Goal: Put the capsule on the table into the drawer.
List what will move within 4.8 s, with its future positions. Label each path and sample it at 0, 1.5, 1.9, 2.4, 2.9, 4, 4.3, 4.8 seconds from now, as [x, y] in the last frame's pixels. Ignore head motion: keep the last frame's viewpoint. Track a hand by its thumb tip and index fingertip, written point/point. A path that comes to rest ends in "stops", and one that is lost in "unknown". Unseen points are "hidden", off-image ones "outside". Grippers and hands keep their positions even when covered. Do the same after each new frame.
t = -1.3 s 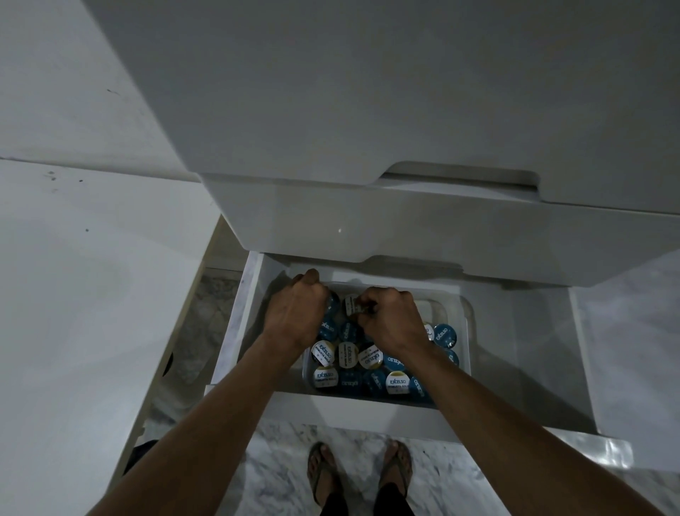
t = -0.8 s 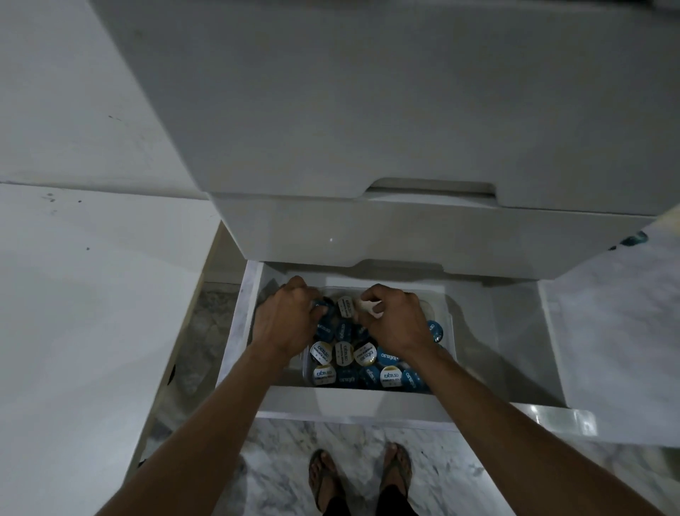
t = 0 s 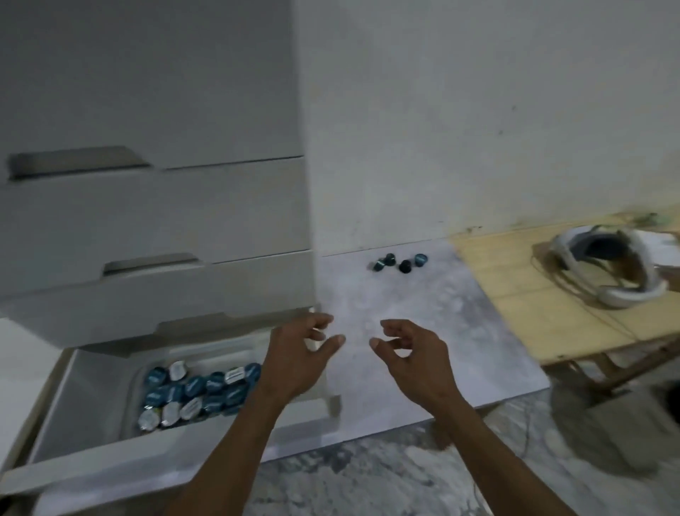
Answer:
white-lidded coffee capsule: [377, 265] [382, 260] [386, 264] [401, 262] [390, 274] [195, 356] [195, 361] [200, 363]
blue coffee capsule: [421, 260] [420, 254] [420, 256] [441, 257] [437, 265] [227, 346] [217, 354] [215, 358]
left hand: [343, 336]/[332, 320] [384, 261]/[383, 263] [389, 269]/[382, 263] [404, 267]/[398, 262] [394, 279]/[387, 275] [200, 362]/[197, 354] [198, 368]/[200, 361] [198, 368]/[205, 362]
right hand: [373, 340]/[381, 324] [419, 264]/[417, 257] [418, 265]/[419, 260] [438, 265]/[440, 259] [436, 271]/[436, 265] [228, 351]/[227, 344] [221, 358]/[218, 349] [220, 359]/[219, 356]

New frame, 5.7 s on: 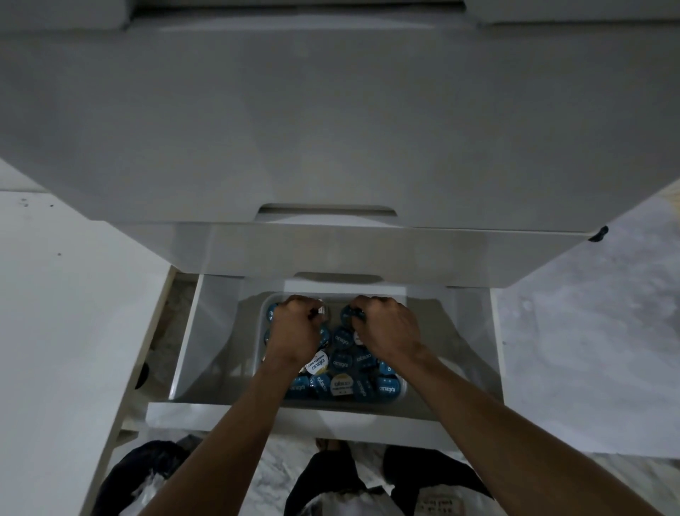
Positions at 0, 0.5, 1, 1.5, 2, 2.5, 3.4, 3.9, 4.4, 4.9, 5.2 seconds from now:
blue coffee capsule: [573, 217] [573, 217] [573, 217] [573, 217] [573, 217] [573, 217] [575, 219] [586, 223] [584, 226] [626, 258] [663, 301]
dark blue-lidded coffee capsule: [599, 234] [599, 234] [599, 234] [599, 234] [599, 234] [599, 234] [605, 231] [616, 233] [614, 234] [669, 260] outside
left hand: [315, 318]/[323, 320] [315, 312]/[321, 307] [316, 315]/[316, 308] [361, 325]/[352, 306] [650, 374]/[635, 350] [674, 298]/[651, 277] [575, 224]/[580, 211] [593, 231]/[589, 220] [593, 233]/[582, 222] [634, 269]/[629, 254] [674, 316]/[668, 297]
right hand: [351, 310]/[350, 302] [350, 307]/[351, 300] [350, 308]/[356, 300] [385, 331]/[401, 310] outside outside [606, 236]/[614, 231] [612, 234]/[614, 228] [606, 241]/[617, 236] [667, 273]/[674, 258] outside

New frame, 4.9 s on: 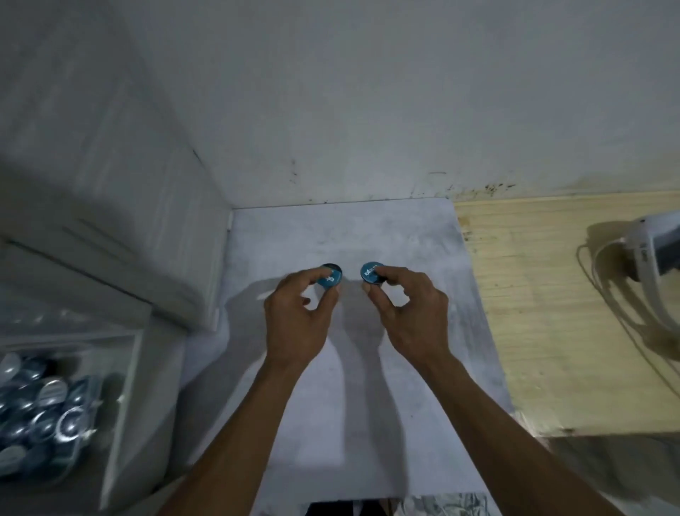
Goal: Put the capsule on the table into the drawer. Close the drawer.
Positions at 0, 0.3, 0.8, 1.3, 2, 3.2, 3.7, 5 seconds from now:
blue coffee capsule: [329, 276] [263, 336] outside [16, 372] [49, 367] [42, 367] [22, 372] outside
dark blue-lidded coffee capsule: [373, 273] [295, 327] outside outside outside outside outside hidden
white plastic drawer: [69, 410] [69, 410] [69, 410] [69, 410] [69, 410] [69, 410] [69, 410] outside
left hand: [336, 287]/[328, 271] [273, 351]/[262, 331] outside [19, 381]/[30, 364] [39, 368]/[58, 359] [30, 370]/[39, 375] [14, 375]/[25, 368] outside
right hand: [369, 288]/[378, 271] [307, 334]/[319, 310] outside [41, 378]/[45, 368] [64, 373]/[67, 354] [73, 377]/[76, 367] [48, 378]/[55, 366] outside

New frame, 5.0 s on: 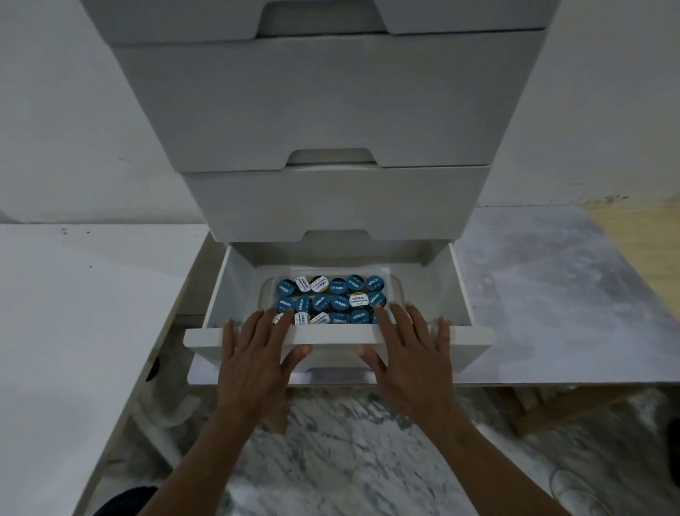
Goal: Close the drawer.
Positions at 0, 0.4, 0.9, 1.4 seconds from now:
white plastic drawer: [340, 309] [339, 285] [339, 266] [339, 264]
left hand: [304, 343]/[288, 313] [305, 301]/[284, 262] [309, 258]/[283, 221] [310, 251]/[281, 217]
right hand: [363, 343]/[380, 313] [360, 298]/[382, 259] [363, 248]/[386, 214] [365, 242]/[385, 209]

